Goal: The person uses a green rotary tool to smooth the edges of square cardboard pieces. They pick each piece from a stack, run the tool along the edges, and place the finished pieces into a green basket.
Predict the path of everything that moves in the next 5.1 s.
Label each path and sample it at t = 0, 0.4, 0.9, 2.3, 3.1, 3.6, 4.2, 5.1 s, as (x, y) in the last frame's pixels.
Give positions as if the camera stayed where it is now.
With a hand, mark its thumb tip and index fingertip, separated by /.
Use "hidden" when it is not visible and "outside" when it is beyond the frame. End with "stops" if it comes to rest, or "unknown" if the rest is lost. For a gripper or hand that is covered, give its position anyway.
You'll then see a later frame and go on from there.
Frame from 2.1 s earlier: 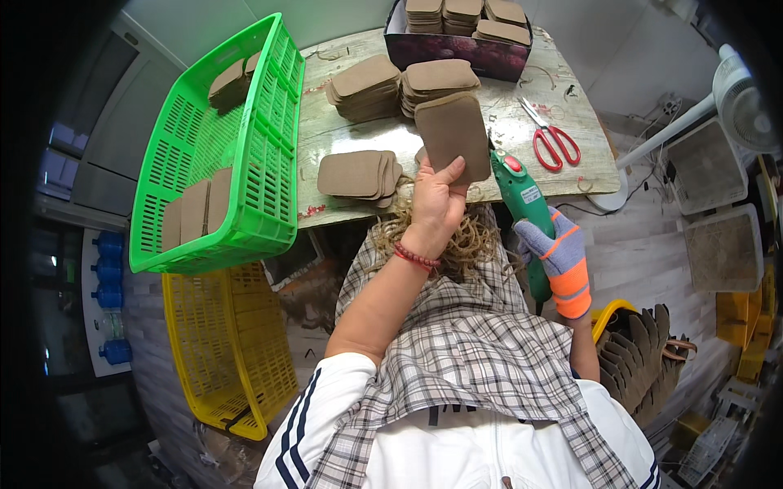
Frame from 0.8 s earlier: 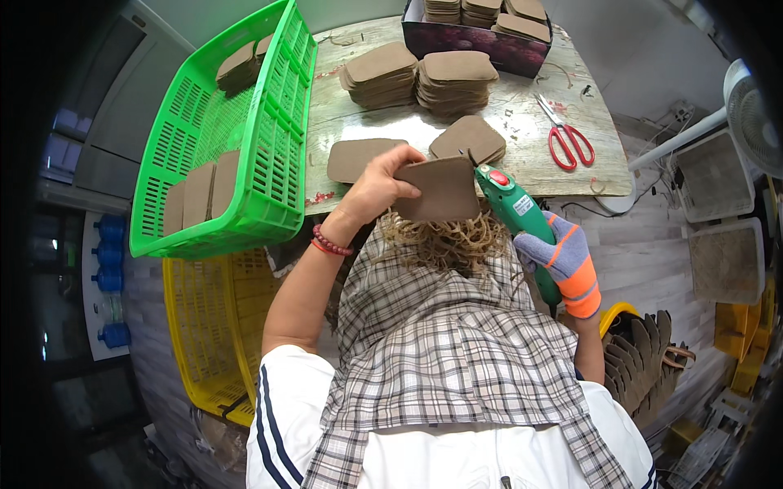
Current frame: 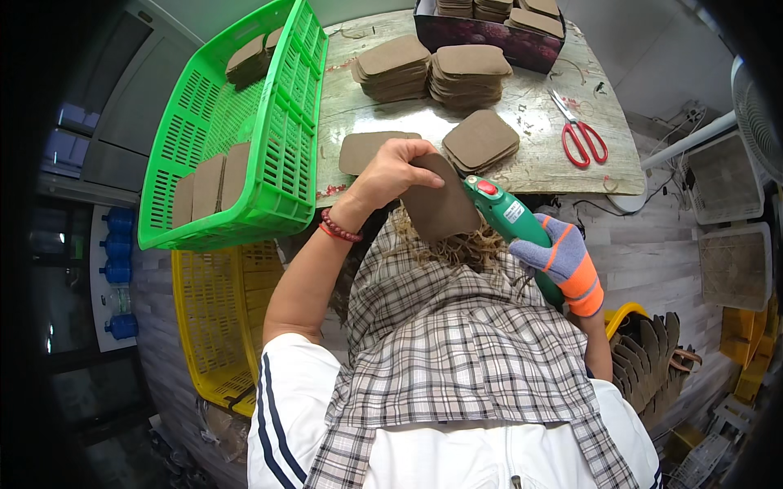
green electric cutting tool: (513, 220) (514, 218) (541, 209) (553, 198) (537, 211) (522, 210) (505, 223) (536, 209)
brown rounded cardboard piece: (438, 197) (416, 174) (369, 149) (369, 149) (369, 149) (369, 149) (369, 149) hidden
brown rounded cardboard piece: (480, 138) (480, 138) (480, 138) (487, 131) (452, 159) (430, 185) (420, 194) (375, 150)
left hand: (440, 184)/(444, 168) (402, 159)/(405, 138) (469, 150)/(450, 119) (492, 151)/(479, 130) (432, 174)/(443, 147) (417, 183)/(421, 160) (421, 174)/(423, 161) (357, 140)/(345, 120)
right hand: (514, 246)/(516, 234) (512, 245)/(513, 227) (536, 233)/(543, 220) (546, 221)/(549, 214) (535, 236)/(539, 221) (521, 238)/(523, 226) (507, 250)/(508, 235) (531, 233)/(536, 221)

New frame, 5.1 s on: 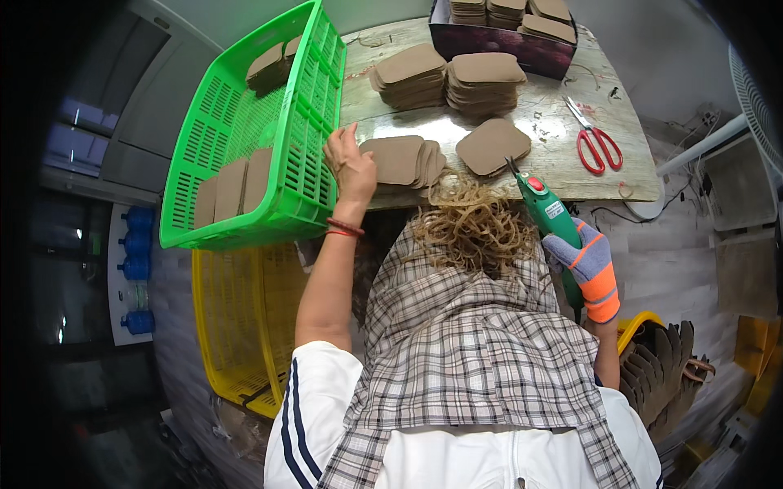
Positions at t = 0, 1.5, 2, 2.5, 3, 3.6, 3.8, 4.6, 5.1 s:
green electric cutting tool: (551, 216) (569, 204) (581, 201) (558, 215) (546, 217) (537, 225) (532, 229) (542, 212) (536, 207)
brown rounded cardboard piece: (493, 145) (506, 130) (508, 156) (477, 168) (458, 189) (445, 178) (449, 189) (428, 165) (458, 179)
left hand: (377, 147)/(365, 128) (506, 144)/(495, 128) (497, 172)/(494, 151) (457, 175)/(465, 157) (443, 187)/(448, 169) (434, 168)/(435, 151) (443, 177)/(447, 158) (416, 160)/(407, 144) (442, 172)/(435, 158)
right hand: (546, 239)/(551, 228) (561, 228)/(565, 220) (576, 224)/(577, 223) (551, 242)/(558, 225) (543, 244)/(545, 229) (538, 252)/(539, 238) (533, 255)/(535, 242) (534, 237)/(541, 222) (531, 233)/(537, 218)

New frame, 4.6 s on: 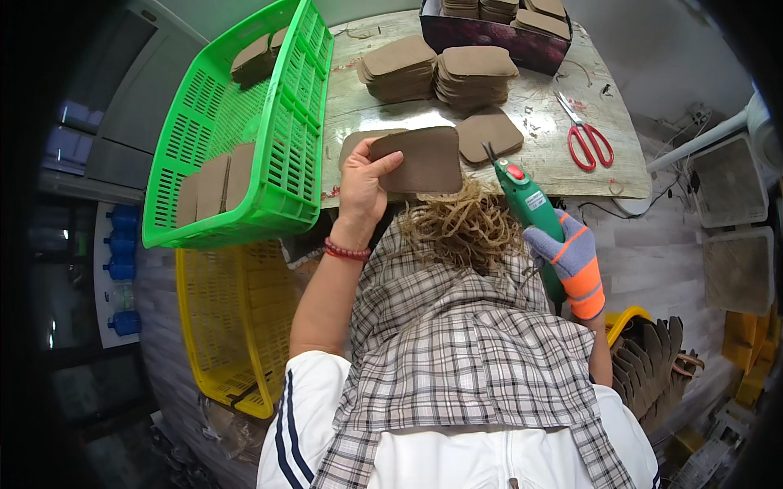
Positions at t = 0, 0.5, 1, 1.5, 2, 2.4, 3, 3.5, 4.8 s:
green electric cutting tool: (532, 208) (526, 203) (552, 205) (561, 204) (551, 204) (556, 202) (572, 203) (550, 212) (525, 226)
brown rounded cardboard piece: (416, 160) (446, 174) (372, 150) stops
brown rounded cardboard piece: (488, 134) (488, 134) (488, 134) (511, 134) (490, 104) (500, 120) (500, 149) (475, 162) (447, 190)
left hand: (403, 155)/(394, 139) (429, 167)/(422, 152) (366, 140)/(358, 116) (481, 146)/(466, 127) (478, 122)/(468, 108) (494, 136)/(482, 118) (478, 161)/(478, 141) (452, 169)/(461, 149) (445, 177)/(447, 162)
right hand: (524, 234)/(531, 218) (521, 229)/(527, 215) (544, 225)/(551, 221) (554, 224)/(558, 223) (542, 228)/(549, 219) (548, 226)/(552, 217) (565, 226)/(567, 224) (546, 242)/(551, 224) (523, 254)/(526, 235)

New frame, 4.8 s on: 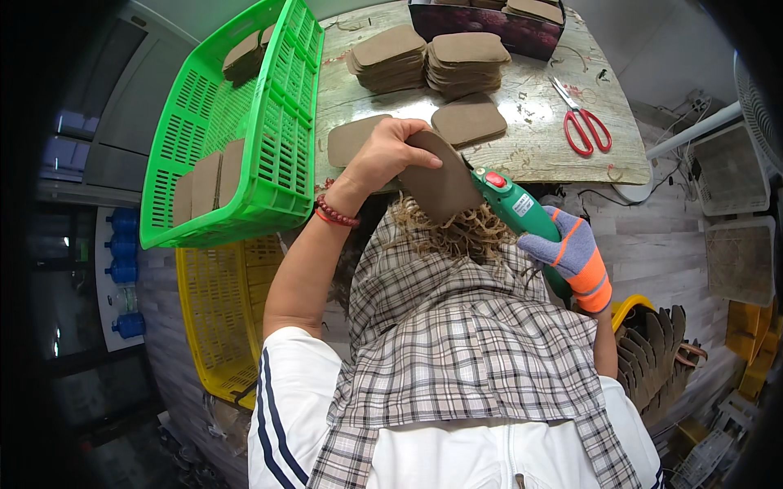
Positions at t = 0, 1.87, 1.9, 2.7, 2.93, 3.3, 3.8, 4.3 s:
green electric cutting tool: (521, 213) (559, 198) (559, 198) (558, 191) (567, 188) (570, 189) (537, 203) (531, 201)
brown rounded cardboard piece: (438, 177) (356, 140) stops
brown rounded cardboard piece: (469, 119) (490, 124) (488, 124) (492, 98) (506, 121) (491, 139) (453, 157) (429, 167)
left hand: (438, 164)/(440, 149) (476, 134)/(462, 110) (477, 134)/(462, 114) (489, 114)/(479, 97) (503, 136)/(496, 117) (478, 151)/(476, 132) (437, 163)/(444, 146) (420, 163)/(415, 144)
right hand: (519, 242)/(523, 223) (553, 217)/(556, 213) (553, 217)/(556, 213) (549, 215)/(553, 208) (557, 211)/(561, 204) (563, 213)/(564, 209) (532, 233)/(539, 213) (527, 230)/(531, 215)

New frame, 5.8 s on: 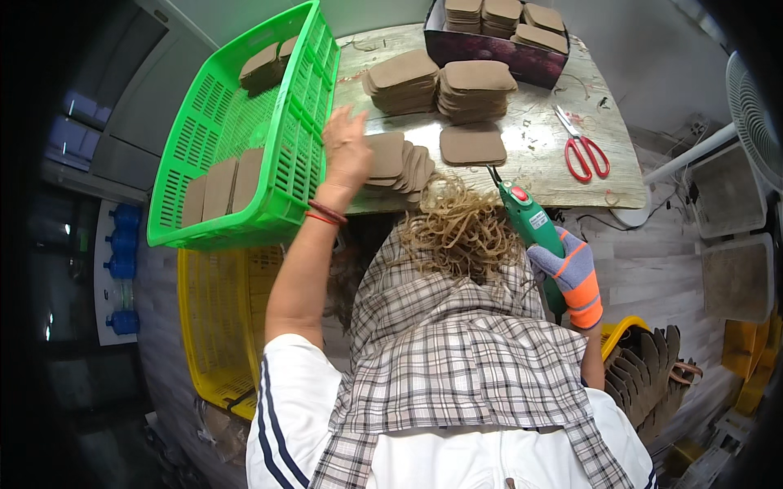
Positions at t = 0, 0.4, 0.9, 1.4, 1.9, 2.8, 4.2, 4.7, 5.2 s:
green electric cutting tool: (533, 225) (552, 227) (553, 222) (550, 217) (549, 211) (547, 220) (508, 237) (500, 231) (546, 219)
brown rounded cardboard piece: (472, 144) (472, 144) (508, 165) (485, 130) (487, 120) (464, 159) (428, 203) (440, 234) (374, 153)
left hand: (371, 140)/(372, 111) (466, 159)/(457, 134) (473, 164)/(469, 148) (462, 141)/(455, 129) (485, 136)/(472, 122) (446, 172)/(449, 150) (428, 187)/(429, 173) (438, 208)/(445, 162) (432, 142)/(444, 121)
right hand: (530, 250)/(533, 235) (547, 248)/(551, 240) (549, 241)/(554, 239) (543, 239)/(550, 233) (540, 235)/(545, 228) (544, 247)/(547, 237) (508, 262)/(511, 247) (499, 257)/(502, 239) (542, 240)/(546, 232)

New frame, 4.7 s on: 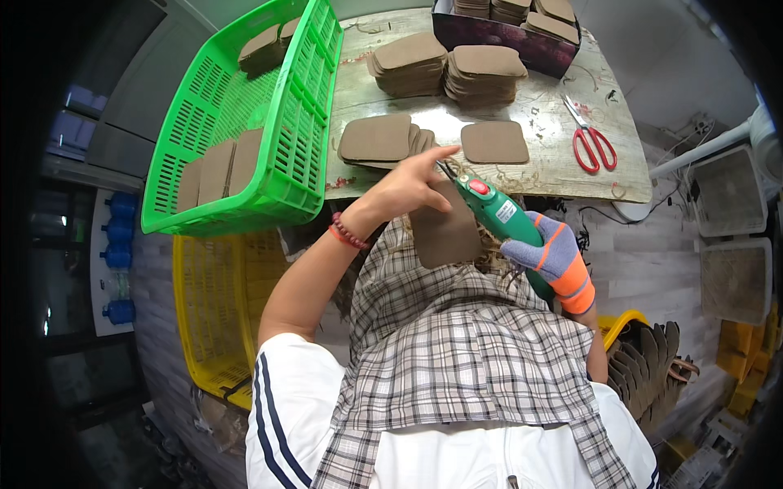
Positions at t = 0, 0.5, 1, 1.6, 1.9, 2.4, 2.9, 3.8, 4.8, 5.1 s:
green electric cutting tool: (505, 220) (552, 208) (561, 204) (556, 199) (567, 195) (555, 204) (536, 208) (517, 219) (536, 200) (531, 200)
brown rounded cardboard piece: (443, 221) (374, 137) (374, 137) (374, 137) (374, 137) (374, 137) (374, 137) (374, 137) (389, 145) (381, 152)
brown rounded cardboard piece: (494, 142) (494, 142) (491, 116) (495, 110) (512, 142) (481, 146) (470, 189) (445, 189) hidden hidden
left hand: (440, 195)/(448, 147) (434, 126)/(447, 104) (480, 132)/(473, 120) (496, 130)/(483, 108) (508, 159)/(503, 138) (456, 164)/(467, 133) (446, 199)/(466, 173) (443, 173)/(444, 159) (367, 153)/(384, 105) (373, 164)/(381, 136)
right hand: (505, 247)/(507, 227) (548, 230)/(551, 222) (555, 222)/(559, 222) (550, 224)/(552, 218) (557, 218)/(561, 214) (551, 231)/(554, 220) (533, 237)/(536, 221) (517, 247)/(519, 232) (535, 224)/(536, 213) (531, 224)/(533, 219)

